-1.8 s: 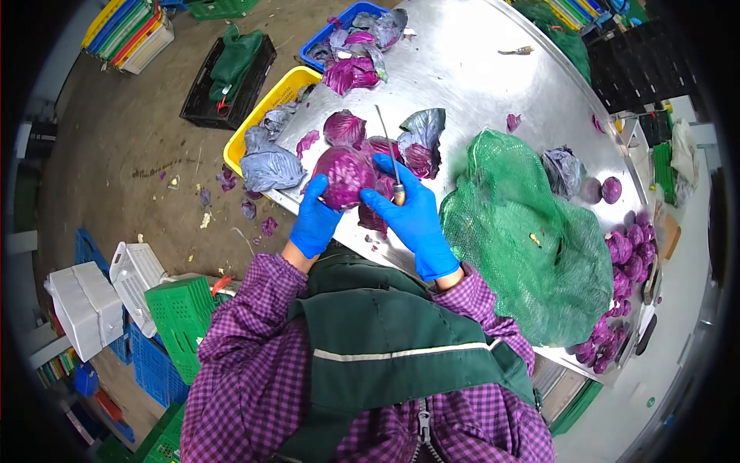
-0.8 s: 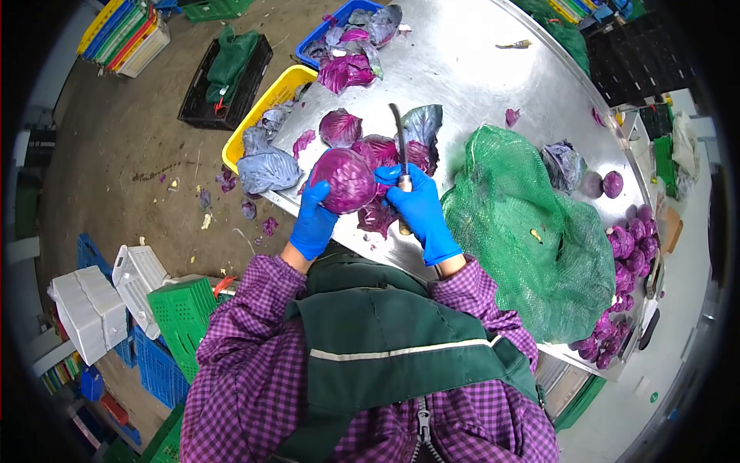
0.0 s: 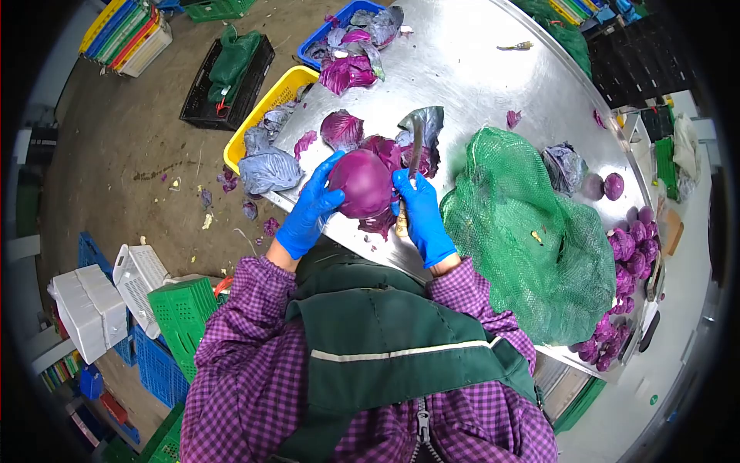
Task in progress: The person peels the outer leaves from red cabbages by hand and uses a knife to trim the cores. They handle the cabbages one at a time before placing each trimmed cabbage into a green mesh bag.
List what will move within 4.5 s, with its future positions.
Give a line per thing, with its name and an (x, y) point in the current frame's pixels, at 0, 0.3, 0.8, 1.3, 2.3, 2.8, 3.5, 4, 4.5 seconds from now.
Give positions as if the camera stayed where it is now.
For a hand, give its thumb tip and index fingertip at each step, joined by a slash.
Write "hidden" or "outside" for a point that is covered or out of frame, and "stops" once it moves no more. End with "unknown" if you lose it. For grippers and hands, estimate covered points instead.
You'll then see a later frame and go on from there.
peeled red cabbage: (360, 184) (345, 195) (341, 185) (319, 182) (501, 221) (602, 341) (599, 317) stops
curved knife with wooden handle: (412, 176) (431, 172) (386, 183) (413, 175) (545, 265) (595, 351) (615, 304) (656, 332) (619, 269)
green mesh bag of cabbages: (532, 238) (532, 238) (532, 238) (532, 238) (532, 238) (532, 238) (541, 256) (582, 278) (539, 260)
red cabbage with grey outer leaves: hidden hidden hidden hidden hidden hidden hidden (535, 280) (515, 243)
left hand: (342, 194)/(344, 155) (333, 195)/(341, 164) (332, 186)/(330, 157) (286, 171)/(330, 157) (494, 226)/(490, 221) (501, 224)/(506, 213) (581, 245)/(577, 228) (548, 224)/(547, 213) (506, 242)/(507, 221)
right hand: (395, 173)/(394, 177) (414, 166)/(412, 170) (364, 200)/(372, 183) (393, 192)/(392, 180) (543, 259)/(530, 260) (603, 349)/(600, 342) (613, 298)/(609, 297) (662, 325)/(659, 327) (616, 265)/(623, 257)

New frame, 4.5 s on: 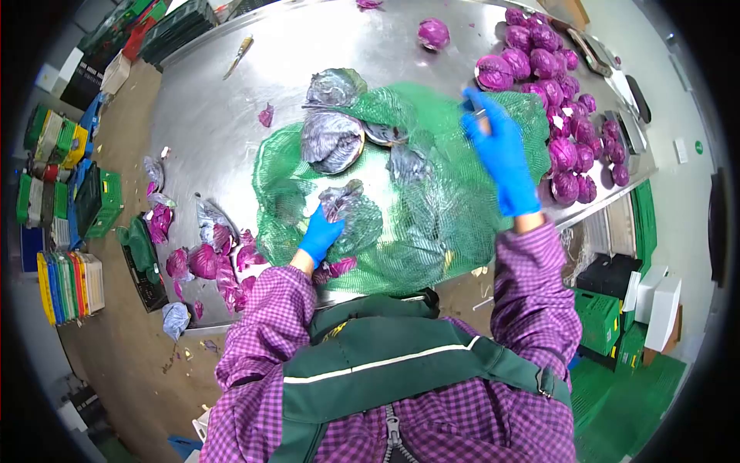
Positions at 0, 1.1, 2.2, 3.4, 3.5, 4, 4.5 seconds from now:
curved knife with wooden handle: (481, 116) (196, 269) (218, 277) (224, 263) (216, 260) (196, 250) (163, 288)
green mesh bag of cabbages: (405, 194) (364, 189) stops
red cabbage with grey outer leaves: (349, 216) (186, 286) (193, 286) (172, 300) (154, 311) (159, 327) (159, 305)
pile of loose cabbage leaves: (220, 257) (220, 257) (220, 257) (220, 257) (220, 257) (186, 248) (160, 258)
left hand: (343, 222)/(333, 200) (199, 292)/(189, 281) (200, 280)/(182, 278) (164, 305)/(168, 293) (150, 320)/(154, 301) (159, 343)/(159, 326) (167, 308)/(158, 291)
right hand: (468, 119)/(472, 96) (198, 290)/(188, 261) (224, 292)/(223, 283) (221, 275)/(229, 269) (215, 273)/(224, 267) (199, 275)/(194, 235) (165, 295)/(154, 282)

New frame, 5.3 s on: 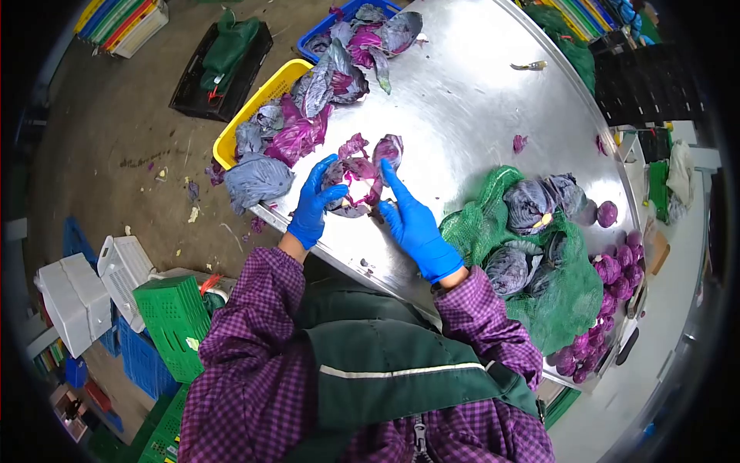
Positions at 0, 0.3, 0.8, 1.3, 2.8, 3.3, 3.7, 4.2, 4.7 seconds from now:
curved knife with wooden handle: (397, 165) (407, 161) (409, 186) (410, 197) (406, 198) (429, 190) (413, 177) (427, 201) (406, 188)
red cabbage with grey outer leaves: (351, 186) (365, 199) (366, 192) (363, 201) (379, 197) (383, 199) (386, 204) stops
left hand: (342, 190)/(335, 158) (358, 210)/(350, 168) (373, 195)/(356, 168) (367, 204)/(355, 171) (381, 199)/(361, 166) (387, 205)/(370, 167) (390, 213)/(379, 169) (384, 208)/(376, 170) (393, 213)/(384, 172)
right hand: (383, 203)/(394, 162) (406, 167)/(403, 161) (387, 204)/(395, 190) (398, 212)/(402, 198) (407, 211)/(421, 185) (420, 194)/(417, 191) (409, 199)/(411, 182) (414, 206)/(414, 192) (406, 214)/(407, 198)

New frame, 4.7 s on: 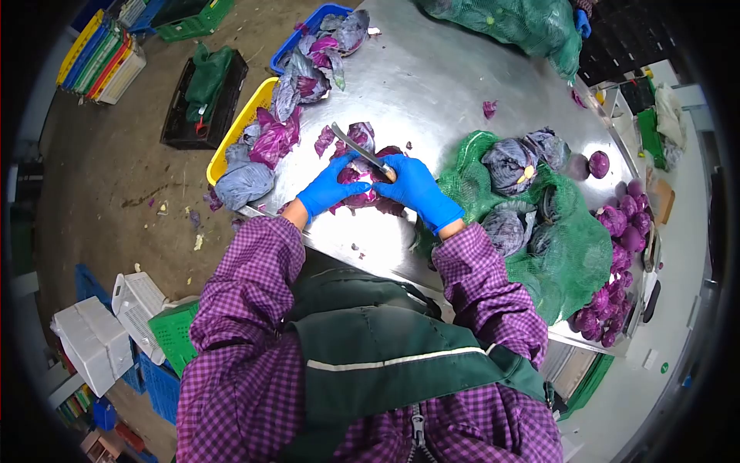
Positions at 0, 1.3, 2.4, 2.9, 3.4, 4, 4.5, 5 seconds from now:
curved knife with wooden handle: (375, 161) (371, 163) (428, 139) (394, 166) (420, 169) (391, 174) (388, 174) (388, 180)
left hand: (368, 187)/(356, 154) (375, 209)/(365, 147) (371, 210)/(359, 173) (378, 201)/(365, 165) (361, 202)/(339, 167) (379, 207)/(356, 163) stops
right hand: (380, 185)/(379, 171) (374, 179)/(370, 157) (409, 153)/(420, 142) (385, 185)/(393, 175) (405, 177)/(409, 177) (384, 186)/(392, 183) (382, 188)/(391, 186) (379, 193)/(384, 196)

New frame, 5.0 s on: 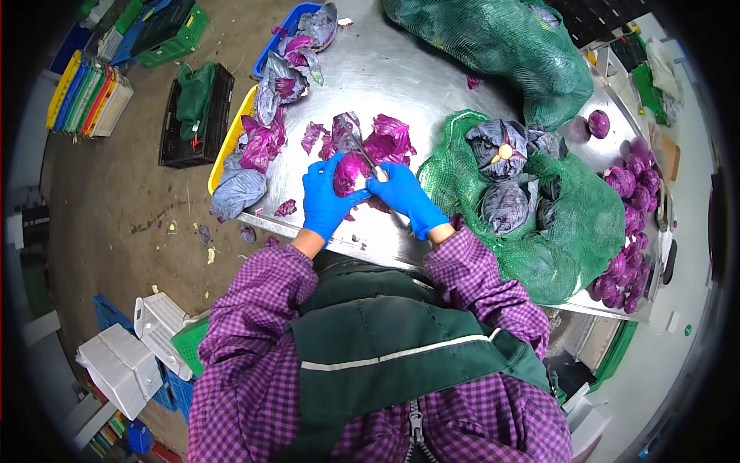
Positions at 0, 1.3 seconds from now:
curved knife with wooden handle: (375, 167) (392, 159)
red cabbage with grey outer leaves: (353, 176) (304, 182)
left hand: (366, 194)/(339, 155) (304, 179)/(287, 170)
right hand: (367, 181)/(374, 183) (375, 170)/(383, 164)

